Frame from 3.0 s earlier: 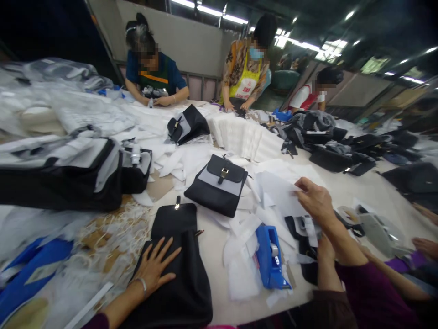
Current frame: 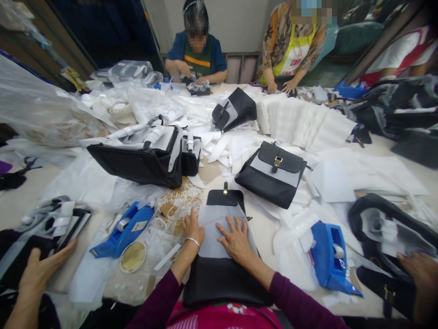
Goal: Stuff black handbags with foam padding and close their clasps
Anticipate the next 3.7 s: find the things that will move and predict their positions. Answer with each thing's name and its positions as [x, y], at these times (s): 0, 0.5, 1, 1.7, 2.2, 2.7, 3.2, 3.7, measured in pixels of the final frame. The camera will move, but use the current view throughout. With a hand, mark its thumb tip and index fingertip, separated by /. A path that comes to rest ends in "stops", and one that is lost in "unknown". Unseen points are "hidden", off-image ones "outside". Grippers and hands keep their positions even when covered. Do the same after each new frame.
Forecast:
black handbag with gold clasp: [223, 254] [225, 253] [226, 254] [226, 237] [224, 215] [225, 217] [229, 255] [228, 244]
white foam sheet: [219, 230] [224, 232] [226, 235] [226, 240] [226, 223] [225, 225] [230, 240] [228, 244]
left hand: [201, 225]/[197, 207] [222, 219]/[223, 217] [221, 220]/[219, 216] [220, 220]/[218, 214] [220, 220]/[215, 214] [219, 218]/[215, 215] [218, 217]/[214, 219] [226, 231]/[233, 222]
right hand: [220, 238]/[218, 223] [230, 227]/[231, 220] [230, 221]/[234, 217] stops

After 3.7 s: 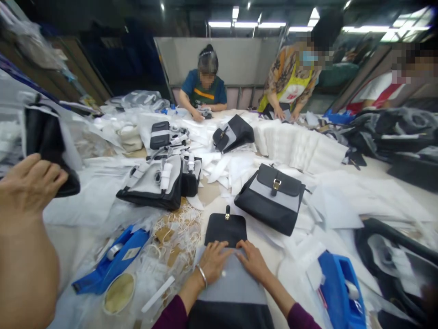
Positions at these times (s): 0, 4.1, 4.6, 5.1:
black handbag with gold clasp: [228, 277] hidden [234, 269] [232, 292]
white foam sheet: [228, 277] hidden [237, 272] [235, 273]

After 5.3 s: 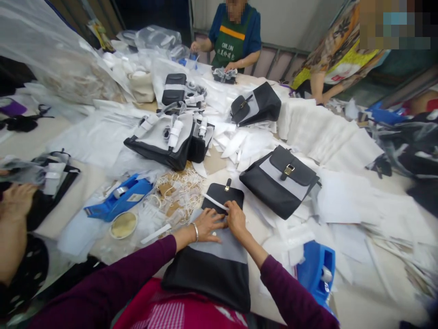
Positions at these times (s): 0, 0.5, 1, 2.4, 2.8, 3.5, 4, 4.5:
black handbag with gold clasp: [214, 249] [213, 249] [214, 251] [211, 263] [211, 266] [213, 263] [214, 261] [212, 257]
white foam sheet: [219, 238] [222, 240] [222, 243] [214, 243] [211, 246] [214, 251] [217, 256] [195, 228]
left hand: [222, 243]/[229, 226] [222, 248]/[222, 214] [221, 248]/[222, 217] [217, 247]/[220, 229] [204, 250]/[213, 246] [202, 254]/[204, 258] [202, 256]/[202, 259] [201, 255]/[199, 258]
right hand: [229, 212]/[224, 208] [228, 213]/[221, 213] [223, 218]/[224, 218] [223, 232]/[222, 229] [219, 236]/[219, 235] [212, 243]/[215, 243] [214, 245]/[213, 246] [212, 246]/[209, 245]

